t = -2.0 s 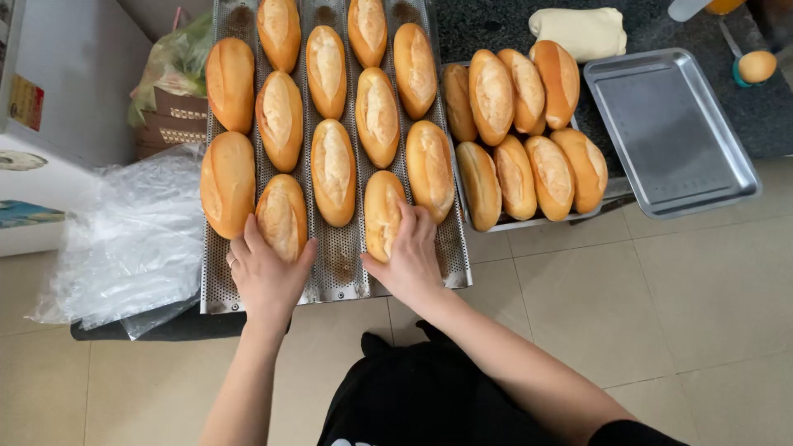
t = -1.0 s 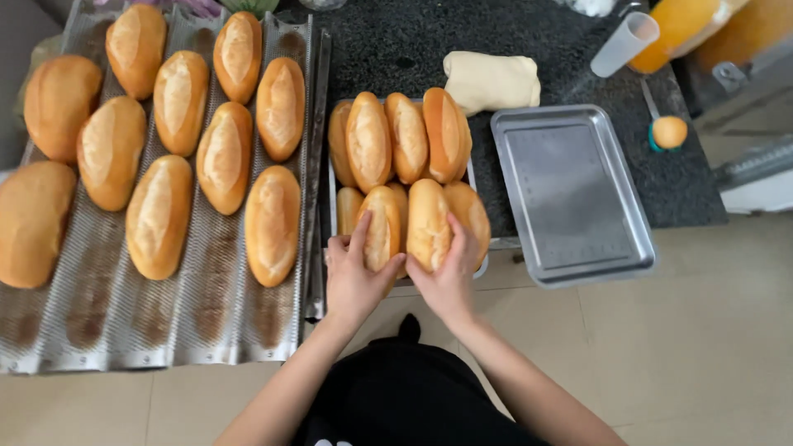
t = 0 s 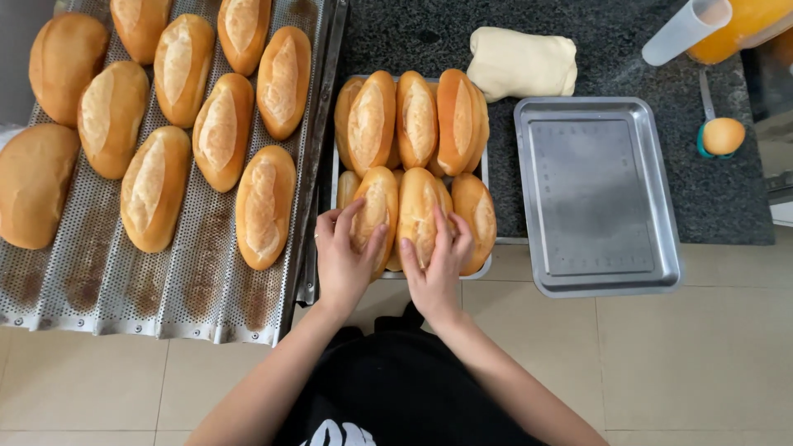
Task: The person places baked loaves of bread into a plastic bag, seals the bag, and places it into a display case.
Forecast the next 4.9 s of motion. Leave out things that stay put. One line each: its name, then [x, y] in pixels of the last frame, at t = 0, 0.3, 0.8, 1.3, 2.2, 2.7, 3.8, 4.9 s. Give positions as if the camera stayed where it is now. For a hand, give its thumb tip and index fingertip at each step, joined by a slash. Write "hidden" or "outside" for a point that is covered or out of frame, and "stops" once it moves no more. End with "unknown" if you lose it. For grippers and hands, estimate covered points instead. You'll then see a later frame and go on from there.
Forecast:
golden bread loaf: [374, 217] [374, 225] [372, 231] [375, 221] [370, 194] [370, 233] stops
golden bread loaf: [419, 218] [422, 219] [424, 220] [423, 219] [410, 195] [387, 203] [428, 213] [431, 252]
golden bread loaf: [155, 188] [155, 188] [155, 188] [155, 188] [155, 188] [155, 188] [476, 220] [493, 266]
left hand: [387, 229]/[363, 202] [380, 232]/[349, 201] [382, 168]/[344, 142] [391, 141]/[356, 93] [394, 182]/[363, 156] [175, 171]/[122, 131] [448, 257]/[443, 200] [317, 261]/[283, 225]
right hand: [398, 241]/[433, 204] [358, 290]/[380, 227] [359, 282]/[377, 227] [372, 286]/[378, 222] [384, 221]/[410, 187] [365, 222]/[376, 190] [468, 225]/[507, 207] [411, 257]/[421, 238]

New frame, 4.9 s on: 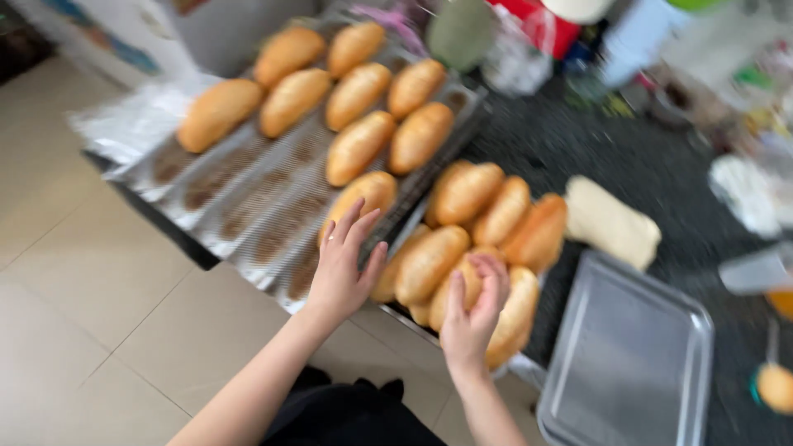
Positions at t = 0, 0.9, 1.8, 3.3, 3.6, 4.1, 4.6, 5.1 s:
clear plastic bag: hidden hidden [172, 138] [236, 316] [255, 344] [271, 350] [267, 360] outside
left hand: [384, 249]/[376, 213] outside outside/[33, 143] [191, 213]/[196, 230] [214, 234]/[231, 242] [282, 278]/[298, 283] [251, 389]/[256, 389] [276, 414]/[289, 415]
right hand: [454, 276]/[467, 265] outside/[42, 230] [168, 158]/[185, 157] outside outside [216, 401]/[223, 416] [193, 351]/[206, 375] [176, 443]/outside

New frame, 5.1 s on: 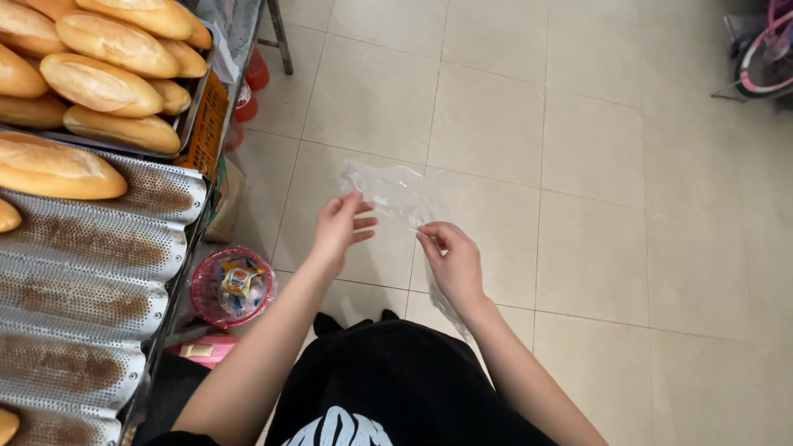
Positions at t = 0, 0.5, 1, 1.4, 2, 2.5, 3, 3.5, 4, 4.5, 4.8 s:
clear plastic bag: [403, 211] [406, 215] [355, 183] [345, 182] [371, 218] [376, 234] [398, 86] [374, 275] [371, 115] [316, 271] [53, 276]
left hand: [358, 192]/[359, 197] [348, 195]/[344, 184] [357, 212]/[376, 199] [344, 225]/[379, 185] [303, 228]/[327, 171] [289, 228]/[322, 234] [254, 91]/[262, 4] [310, 259]/[309, 235] [279, 252]/[304, 201] [212, 310]/[208, 259] outside
right hand: [417, 238]/[418, 234] [442, 249]/[443, 244] [426, 241]/[414, 235] [407, 204]/[409, 196] [438, 229]/[435, 218] [464, 257]/[446, 219] [510, 109]/[515, 59] [451, 269]/[438, 251] [439, 211]/[439, 205] [389, 236]/[378, 204] [155, 226]/[28, 166]

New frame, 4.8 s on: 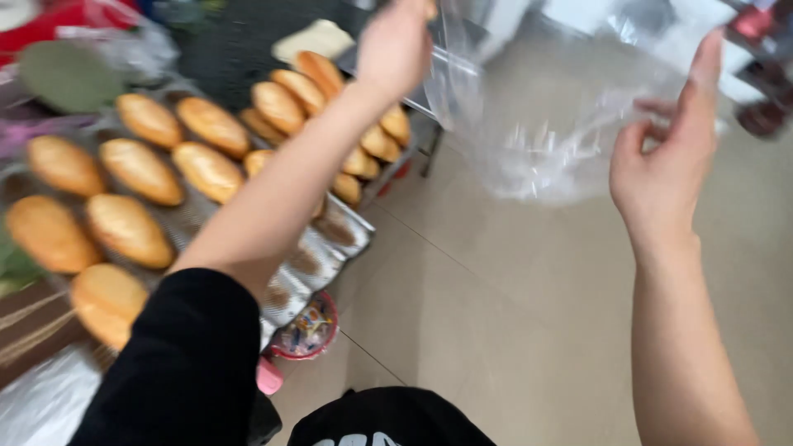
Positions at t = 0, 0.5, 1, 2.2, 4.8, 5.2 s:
metal tray of stacked loaves: [328, 130] [328, 130] [328, 130] [279, 114] hidden hidden
clear plastic bag: [551, 105] [76, 49] [71, 140] [58, 156] [5, 182] [33, 173]
left hand: [415, 37]/[424, 6] outside [152, 270]/[132, 241] [66, 155]/[62, 130] [33, 247]/[82, 175] [101, 247]/[99, 255]
right hand: [646, 130]/[711, 46] [260, 21]/outside [248, 83]/[193, 63] [327, 169]/[327, 165] unknown

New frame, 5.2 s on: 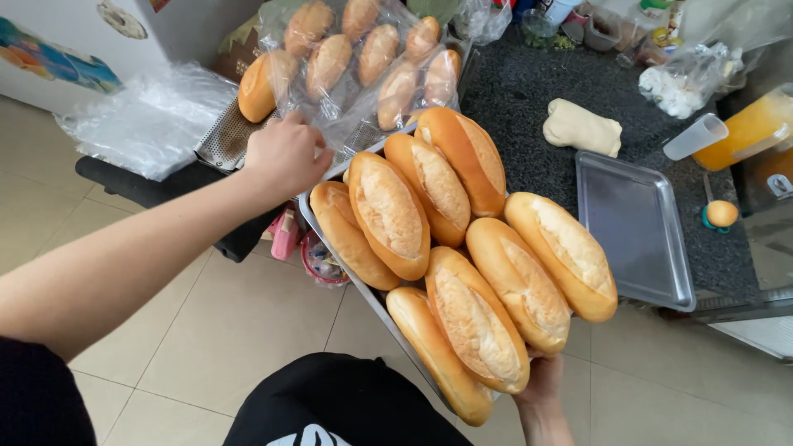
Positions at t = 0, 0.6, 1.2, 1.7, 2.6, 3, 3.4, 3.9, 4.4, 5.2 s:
golden bread loaf: hidden [474, 306] [444, 300] [433, 314] [427, 293] [425, 282] [405, 273] [392, 244] [378, 218] [378, 233]
golden bread loaf: hidden [516, 273] [487, 269] [475, 282] [473, 269] [473, 259] [453, 251] [439, 219] [426, 191] [428, 203]
golden bread loaf: hidden [559, 247] [530, 243] [519, 253] [518, 247] [519, 240] [503, 232] [488, 198] [474, 168] [474, 181]
golden bread loaf: hidden [406, 180] [374, 195] [365, 211] [378, 190] [379, 177] [371, 192] [355, 164] [328, 102] [336, 112]
metal tray of stacked loaves: hidden [453, 252] [428, 247] [419, 259] [423, 243] [424, 234] [413, 227] [401, 199] [389, 173] [390, 182]
clear plastic bag: [359, 81] [356, 72] [338, 65] [333, 73] [343, 72] [341, 64] [354, 77] [342, 77] [327, 68] [343, 89]
left hand: [325, 152]/[317, 151] [289, 161]/[298, 159] [339, 131]/[332, 81] [369, 103]/[369, 105] [339, 125]/[346, 117] [320, 129]/[316, 129] [395, 141]/[394, 138] [384, 93]/[385, 84] [398, 97]/[394, 99] [423, 134]/[425, 132]

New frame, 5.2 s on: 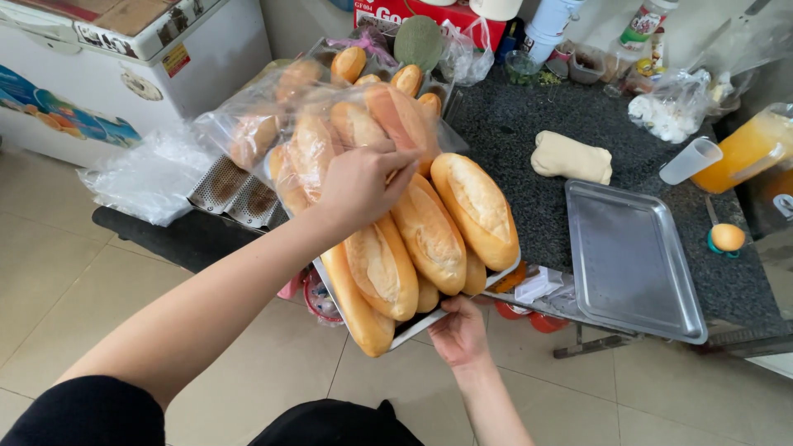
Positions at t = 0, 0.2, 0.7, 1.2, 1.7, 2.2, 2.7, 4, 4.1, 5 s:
golden bread loaf: [379, 263] [386, 255] [378, 256] [381, 253] [371, 221] [354, 193] [184, 183] outside outside hidden
golden bread loaf: [429, 233] [434, 231] [429, 231] [438, 237] [422, 196] [408, 187] [245, 164] outside outside hidden
golden bread loaf: [475, 211] [483, 210] [480, 211] [492, 215] [483, 197] [458, 184] [300, 150] outside outside hidden
golden bread loaf: [315, 154] [322, 149] [324, 152] [335, 152] [345, 142] [327, 118] [101, 83] outside hidden hidden
metal tray of stacked loaves: [390, 213] [398, 212] [399, 210] [403, 201] [407, 190] [389, 171] [210, 142] outside outside hidden
clear plastic bag: [332, 130] [332, 122] [341, 118] [372, 131] [390, 159] [376, 212] [118, 228] outside outside hidden
left hand: [409, 169]/[412, 167] [394, 169]/[399, 162] [420, 119]/[430, 119] [485, 164]/[474, 170] [493, 218]/[493, 228] [479, 357]/[500, 333] [264, 398]/[271, 387] outside outside unknown
right hand: [445, 305]/[442, 287] [455, 304]/[453, 285] [446, 307]/[446, 288] [448, 306]/[449, 290] [438, 289]/[436, 275] [411, 271]/[413, 256] [259, 252]/[245, 241] outside outside outside

